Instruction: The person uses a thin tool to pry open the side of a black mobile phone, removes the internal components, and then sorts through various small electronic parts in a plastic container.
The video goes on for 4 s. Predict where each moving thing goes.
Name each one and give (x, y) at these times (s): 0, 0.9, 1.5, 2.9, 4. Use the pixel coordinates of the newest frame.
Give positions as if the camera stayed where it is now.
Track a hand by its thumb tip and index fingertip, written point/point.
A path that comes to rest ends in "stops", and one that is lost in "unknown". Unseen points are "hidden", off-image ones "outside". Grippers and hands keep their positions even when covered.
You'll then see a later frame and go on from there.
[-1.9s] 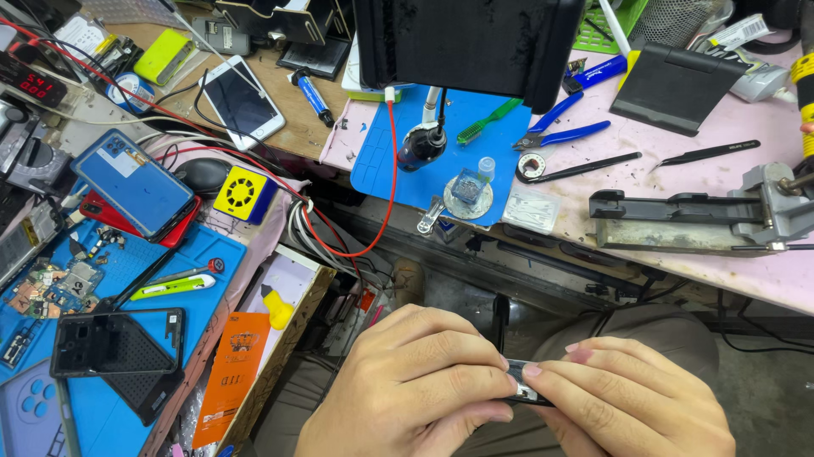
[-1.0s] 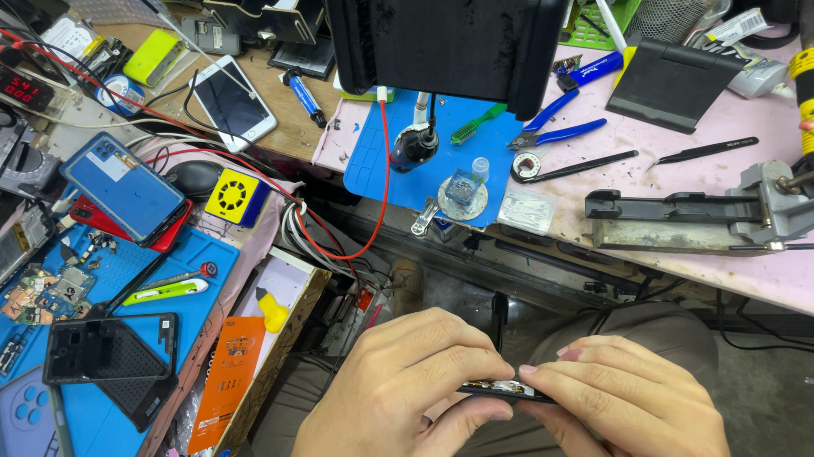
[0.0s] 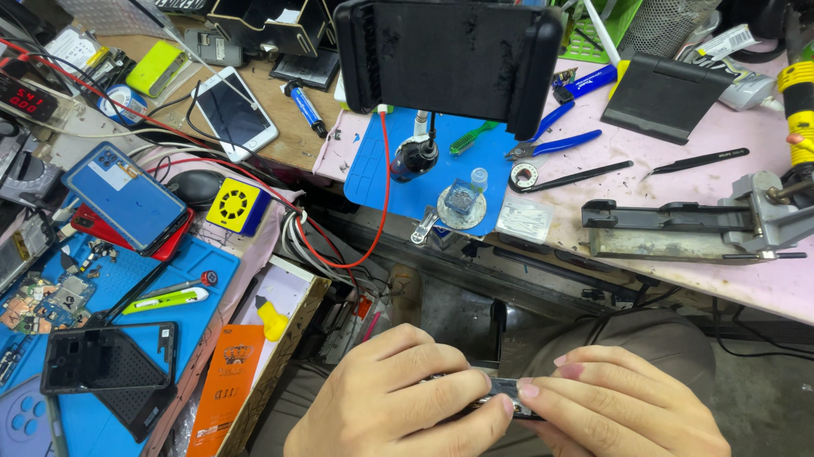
black smartphone: (502, 394) (475, 365) (448, 333) (467, 339) (471, 348)
left hand: (492, 419)/(500, 408) (483, 386)/(374, 258) (468, 342)/(421, 281) (471, 344)/(428, 265) (473, 347)/(438, 269)
right hand: (532, 409)/(537, 382) (528, 377)/(546, 354) (498, 380)/(511, 349) (525, 359)/(523, 340) (527, 363)/(528, 357)

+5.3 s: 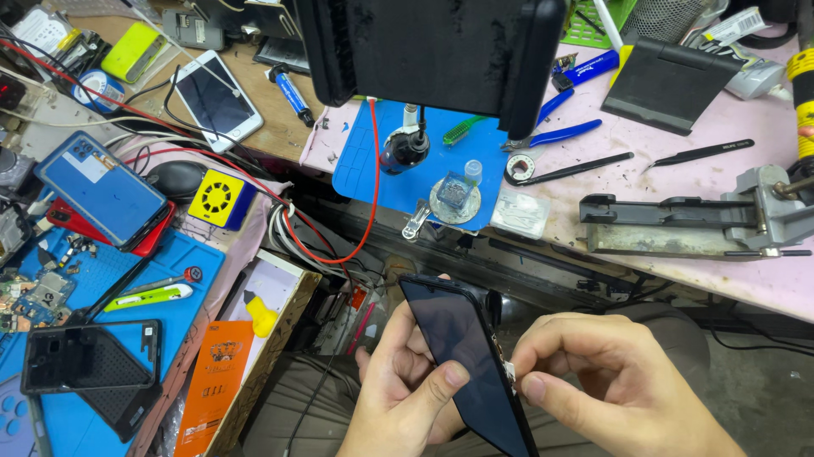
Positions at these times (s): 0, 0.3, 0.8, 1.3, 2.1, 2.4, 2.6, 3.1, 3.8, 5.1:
black smartphone: (467, 366) (467, 367) (473, 369) (474, 370) (476, 369) (476, 368) (475, 369) (478, 372) (481, 378) (479, 379)
left hand: (463, 366)/(443, 292) (460, 368)/(441, 291) (468, 372)/(447, 286) (473, 368)/(447, 284) (470, 373)/(450, 285) (472, 372)/(452, 287) (472, 371)/(453, 286) (474, 377)/(481, 320) (483, 379)/(468, 292) (486, 377)/(458, 293)
right hand: (529, 388)/(523, 378) (522, 391)/(521, 387) (522, 402)/(531, 393) (519, 395)/(538, 389) (523, 402)/(536, 398) (524, 400)/(525, 396) (522, 398)/(523, 397) (520, 407)/(523, 402) (521, 422)/(520, 413) (525, 424)/(515, 412)

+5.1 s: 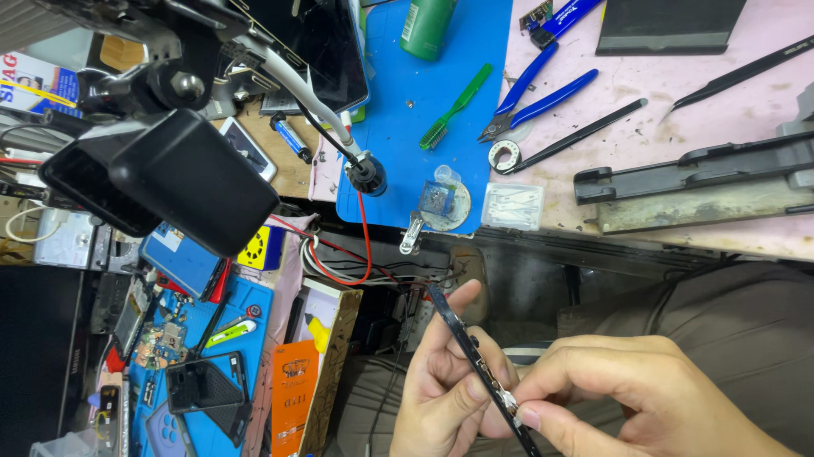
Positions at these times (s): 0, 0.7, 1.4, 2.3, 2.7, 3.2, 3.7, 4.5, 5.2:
black smartphone: (486, 378) (485, 374) (501, 375) (504, 376) (507, 380) stops
left hand: (485, 379)/(473, 284) (488, 380)/(490, 286) (495, 380)/(475, 283) (500, 383)/(470, 287) (503, 389)/(471, 290) (504, 387)/(471, 288) (494, 390)/(473, 294) (501, 387)/(463, 287) (502, 390)/(475, 289)
right hand: (535, 426)/(525, 413) (532, 428)/(528, 416) (548, 420)/(534, 407) (547, 414)/(557, 410) (557, 426)/(567, 423) (553, 420)/(562, 420) (551, 420)/(551, 424) (544, 422)/(549, 416) (554, 424)/(555, 418)

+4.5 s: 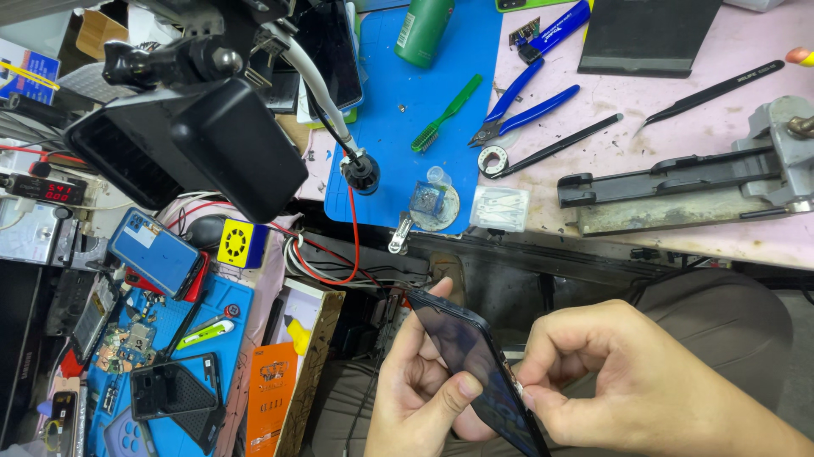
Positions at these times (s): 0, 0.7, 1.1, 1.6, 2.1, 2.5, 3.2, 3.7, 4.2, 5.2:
black smartphone: (481, 372) (482, 376) (478, 373) (474, 374) (462, 379) (427, 403) outside outside outside outside
black phone back housing frame: (174, 386) (174, 386) (174, 386) (174, 386) (174, 386) (174, 386) (174, 386) (174, 386) (180, 415) (198, 399)
left hand: (481, 378)/(442, 285) (482, 380)/(453, 287) (476, 377)/(448, 282) (465, 371)/(442, 280) (454, 382)/(429, 285) (413, 413)/(400, 303) outside/(244, 412) outside outside outside/(133, 444)
right hand: (522, 409)/(525, 404) (531, 411)/(531, 406) (517, 399)/(523, 397) (519, 395)/(519, 397) (505, 407)/(518, 409) (472, 436)/(482, 432) outside outside (193, 456)/(153, 425) outside/(165, 400)

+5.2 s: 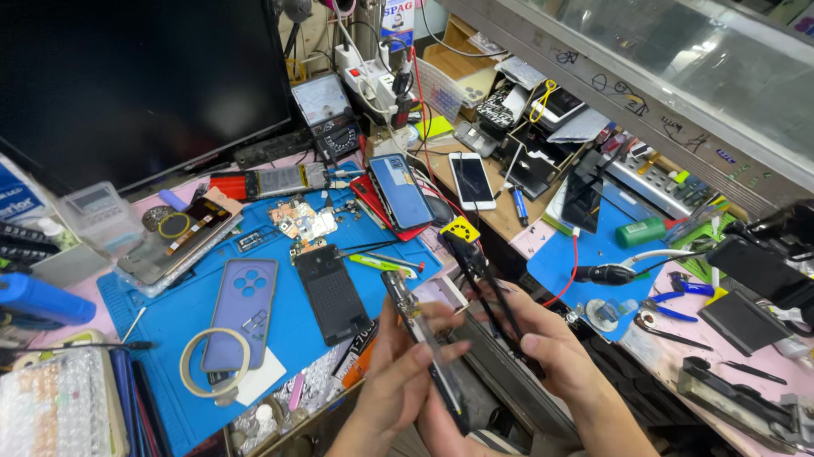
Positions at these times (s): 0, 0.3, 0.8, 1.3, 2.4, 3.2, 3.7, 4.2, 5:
black smartphone: (426, 349) (455, 368) (469, 382) (481, 386) (483, 389) (488, 389) (489, 401) (465, 357) (459, 356)
black phone back housing frame: (491, 301) (489, 332) (484, 361) (485, 358) (484, 359) (490, 357) (489, 366) (482, 350) (471, 354)
left hand: (427, 350)/(408, 284) (460, 400)/(424, 288) (480, 413)/(461, 300) (496, 416)/(464, 303) (498, 423)/(464, 301) (501, 424)/(466, 301) (506, 428)/(460, 303) (476, 378)/(421, 281) (470, 375)/(420, 283)
right hand: (524, 340)/(488, 284) (524, 392)/(490, 338) (541, 424)/(478, 376) (538, 417)/(489, 371) (533, 419)/(480, 369) (531, 416)/(480, 373) (525, 418)/(479, 373) (510, 394)/(490, 335) (488, 396)/(471, 344)

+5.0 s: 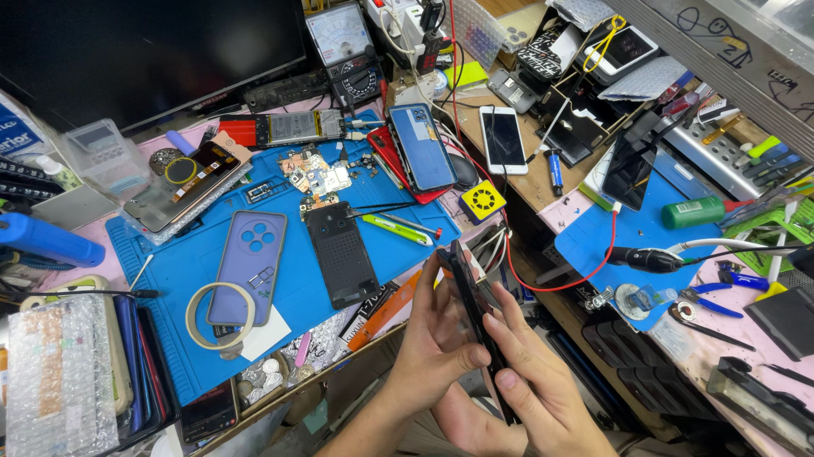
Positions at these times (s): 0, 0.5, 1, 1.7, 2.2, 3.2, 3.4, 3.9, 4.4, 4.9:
black smartphone: (473, 333) (465, 313) (472, 313) (506, 338) (506, 341) (509, 338) (505, 334) (515, 360) (515, 371) (517, 372)
black phone back housing frame: (485, 328) (473, 311) (481, 311) (516, 330) (514, 337) (516, 330) (508, 332) (518, 358) (518, 367) (520, 368)
left hand: (485, 356)/(437, 250) (491, 351)/(436, 249) (501, 342)/(425, 253) (490, 333)/(522, 300) (478, 338)/(505, 313) (457, 303)/(468, 282) (459, 332)/(481, 263) (490, 357)/(520, 342) (501, 369)/(514, 350) (499, 377)/(509, 357)
right hand: (501, 377)/(487, 320) (496, 371)/(485, 318) (488, 359)/(494, 313) (531, 379)/(530, 347) (537, 377)/(529, 342) (553, 385)/(558, 357) (552, 387)/(550, 358) (551, 402)/(537, 365) (538, 399)/(533, 357) (539, 391)/(546, 358)

